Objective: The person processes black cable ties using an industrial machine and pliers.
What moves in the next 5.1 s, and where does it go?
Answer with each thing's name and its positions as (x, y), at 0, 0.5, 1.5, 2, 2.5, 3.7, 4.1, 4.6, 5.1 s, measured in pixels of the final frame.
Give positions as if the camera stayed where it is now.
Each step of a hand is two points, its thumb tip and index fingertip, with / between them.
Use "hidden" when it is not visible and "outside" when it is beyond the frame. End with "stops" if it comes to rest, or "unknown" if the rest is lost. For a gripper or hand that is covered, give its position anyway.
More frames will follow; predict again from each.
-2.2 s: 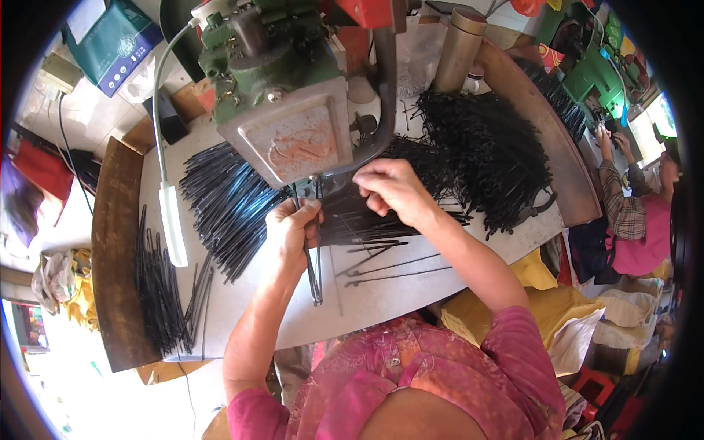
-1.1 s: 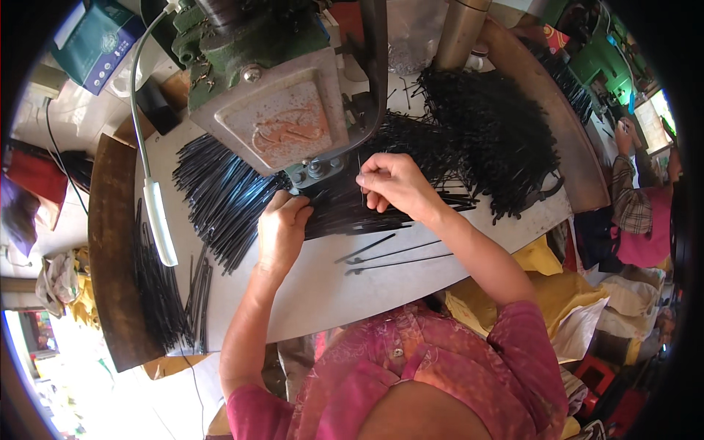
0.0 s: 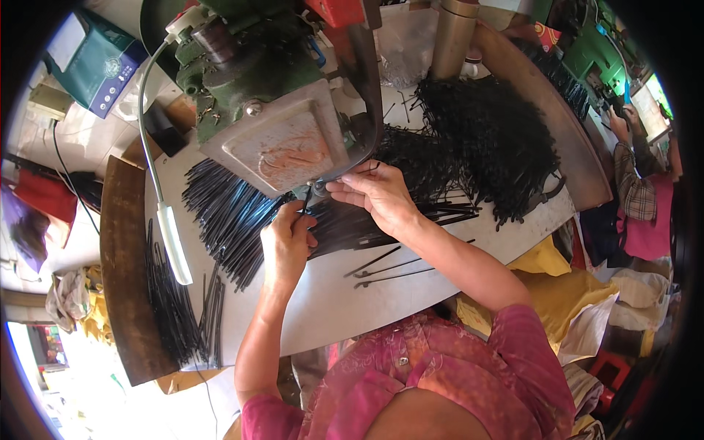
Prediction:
thin black rod with connector: (357, 173) (354, 172) (366, 189) (381, 212) (363, 213) (356, 206) (355, 204) (355, 207) (319, 254)
left hand: (306, 218)/(305, 205) (308, 215)/(309, 201) (327, 207)/(330, 210) (284, 229)/(284, 226) (274, 225)/(273, 218) (298, 211)/(299, 198) (301, 209)/(303, 194) (293, 215)/(294, 201) (323, 246)/(325, 252)
right hand: (348, 170)/(343, 173) (344, 169)/(340, 172) (357, 192)/(356, 190) (367, 200)/(370, 206) (342, 195)/(356, 209) (333, 189)/(348, 204) (332, 189)/(347, 204) (332, 191)/(346, 206) (322, 206)/(322, 214)

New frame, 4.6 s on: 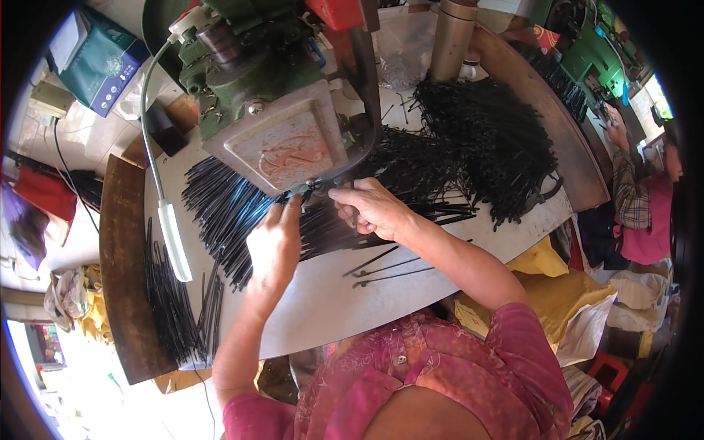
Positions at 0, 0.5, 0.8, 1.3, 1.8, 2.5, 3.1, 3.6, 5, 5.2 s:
thin black rod with connector: (354, 207) (319, 253) (312, 195) (313, 188) (313, 188) (316, 188) (316, 189) (328, 194) (308, 251) (307, 251)
left hand: (293, 214)/(294, 200) (322, 245)/(325, 251) (332, 236)/(316, 211) (290, 186)/(304, 193) (293, 187)/(308, 193) (294, 187)/(309, 194) (294, 189)/(307, 197) (287, 194)/(291, 196) (314, 218)/(312, 210) (313, 217)/(311, 209)
right hand: (332, 191)/(345, 206) (322, 206)/(321, 213) (356, 162)/(346, 167) (356, 159)/(348, 162) (358, 158)/(352, 165) (360, 158)/(350, 165) (357, 159)/(351, 168) (387, 165)/(386, 164) (407, 172)/(406, 167) (364, 196)/(361, 184)

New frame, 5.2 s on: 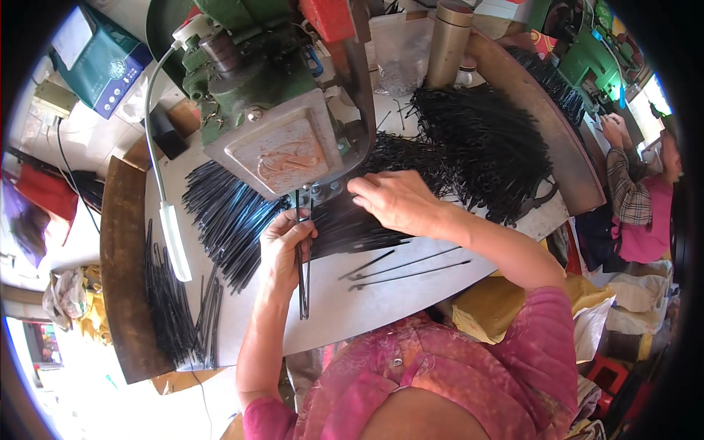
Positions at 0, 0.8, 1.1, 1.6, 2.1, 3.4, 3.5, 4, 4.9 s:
thin black rod with connector: (304, 255) (305, 258) (304, 258) (302, 257) (312, 254) (314, 255) (320, 256) (320, 253) (210, 294)
thin black rod: hidden (392, 242) (389, 241) (380, 250) (356, 257) (351, 263) (349, 264) (346, 264) hidden
right hand: (360, 201)/(357, 189) (327, 192)/(332, 201) (324, 191)/(328, 199) (330, 199)/(336, 209) (324, 194)/(326, 205) (322, 196)/(324, 209) (322, 196)/(322, 210) (320, 195)/(320, 207) (384, 276)/(373, 270)

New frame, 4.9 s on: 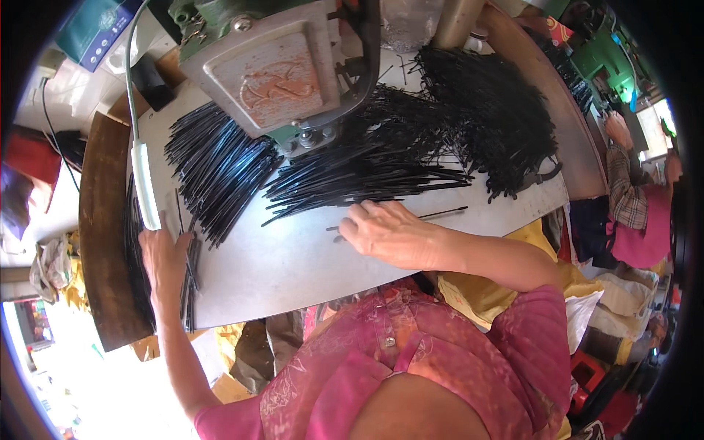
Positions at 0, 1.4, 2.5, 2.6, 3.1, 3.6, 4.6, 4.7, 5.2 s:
black-handled pliers: (539, 178) (539, 178) (586, 191) (543, 187) (372, 225) (363, 238) stops
thin black rod with hooked end: (401, 219) (401, 277) (329, 195) (322, 200) (300, 260) (291, 278) stops
thin black rod with hooked end: (398, 232) (401, 294) (325, 201) (317, 206) (295, 263) (286, 282) stops
left hand: (186, 230)/(175, 216) (304, 179)/(320, 188) (321, 194)/(330, 195) (316, 202)/(325, 202) (302, 267)/(306, 257) (303, 281)/(305, 269) stops
right hand: (374, 235)/(363, 228) (511, 181)/(509, 168) (561, 202)/(546, 168) (518, 209)/(506, 197) (407, 213)/(392, 196) (398, 219)/(380, 204) (399, 220)/(382, 207) (400, 221)/(380, 205) (394, 219)/(381, 208)

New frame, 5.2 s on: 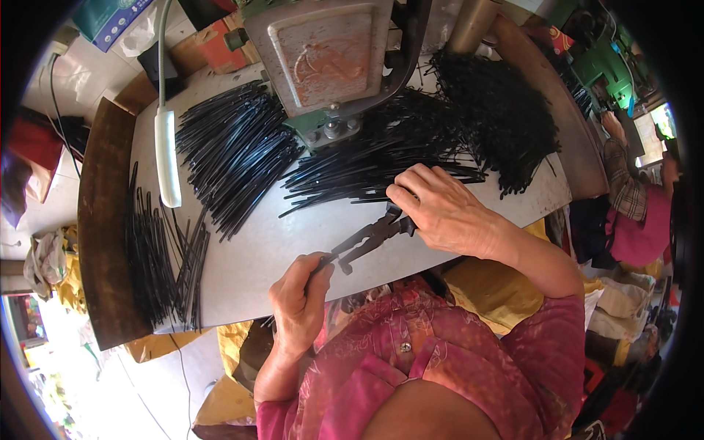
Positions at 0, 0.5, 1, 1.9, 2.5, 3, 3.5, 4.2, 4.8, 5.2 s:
black-handled pliers: (385, 228) (381, 228) (381, 225) (424, 202) (404, 210) (405, 214) (404, 221) (452, 257) (522, 189) (532, 187)
thin black rod with hooked end: (315, 267) (311, 271) (309, 270) (339, 223) (339, 223) (339, 223) (339, 223) (339, 223) hidden hidden
thin black rod with hooked end: (310, 272) (307, 275) (304, 276) (300, 227) (327, 240) (329, 242) (331, 255) (277, 266) (298, 243) (309, 238)
left hand: (326, 270)/(323, 260) (324, 270)/(322, 261) (324, 265)/(324, 259) (326, 210)/(324, 196) (349, 241)/(349, 227) (352, 239)/(350, 230) (354, 252)/(353, 245) (308, 236)/(309, 232) (343, 221)/(342, 215) (333, 224)/(340, 224)
right hand: (417, 211)/(405, 199) (410, 210)/(400, 199) (412, 205)/(403, 194) (461, 203)/(445, 173) (439, 204)/(428, 181) (441, 206)/(431, 187) (434, 207)/(427, 195) (480, 250)/(470, 229) (537, 197)/(531, 177) (506, 184)/(508, 165)

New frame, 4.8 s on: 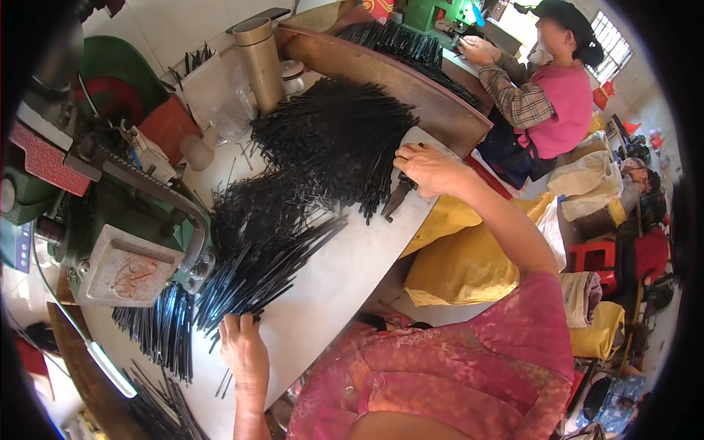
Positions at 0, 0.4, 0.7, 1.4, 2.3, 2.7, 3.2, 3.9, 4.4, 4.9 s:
thin black rod with hooked end: (233, 363) (237, 357) (235, 338) hidden hidden hidden hidden hidden hidden hidden
bunch of black rods: (262, 273) (262, 273) (262, 273) (262, 273) (269, 291) (267, 303) (249, 291) (241, 294) (252, 287) (248, 291)
left hand: (257, 326)/(251, 324) (248, 335)/(253, 334) (237, 347)/(233, 327) (203, 340)/(198, 335) (254, 325)/(225, 312) (269, 363)/(210, 326) (267, 326)/(213, 296) (244, 335)/(195, 313) (256, 326)/(223, 306) (235, 308)/(229, 298)
right hand: (422, 184)/(406, 169) (366, 213)/(358, 193) (286, 342)/(255, 315) (371, 146)/(360, 144) (279, 316)/(258, 290) (341, 295)/(316, 250) (274, 310)/(254, 290) (285, 294)/(270, 287) (295, 230)/(294, 227) (291, 236)/(288, 234)

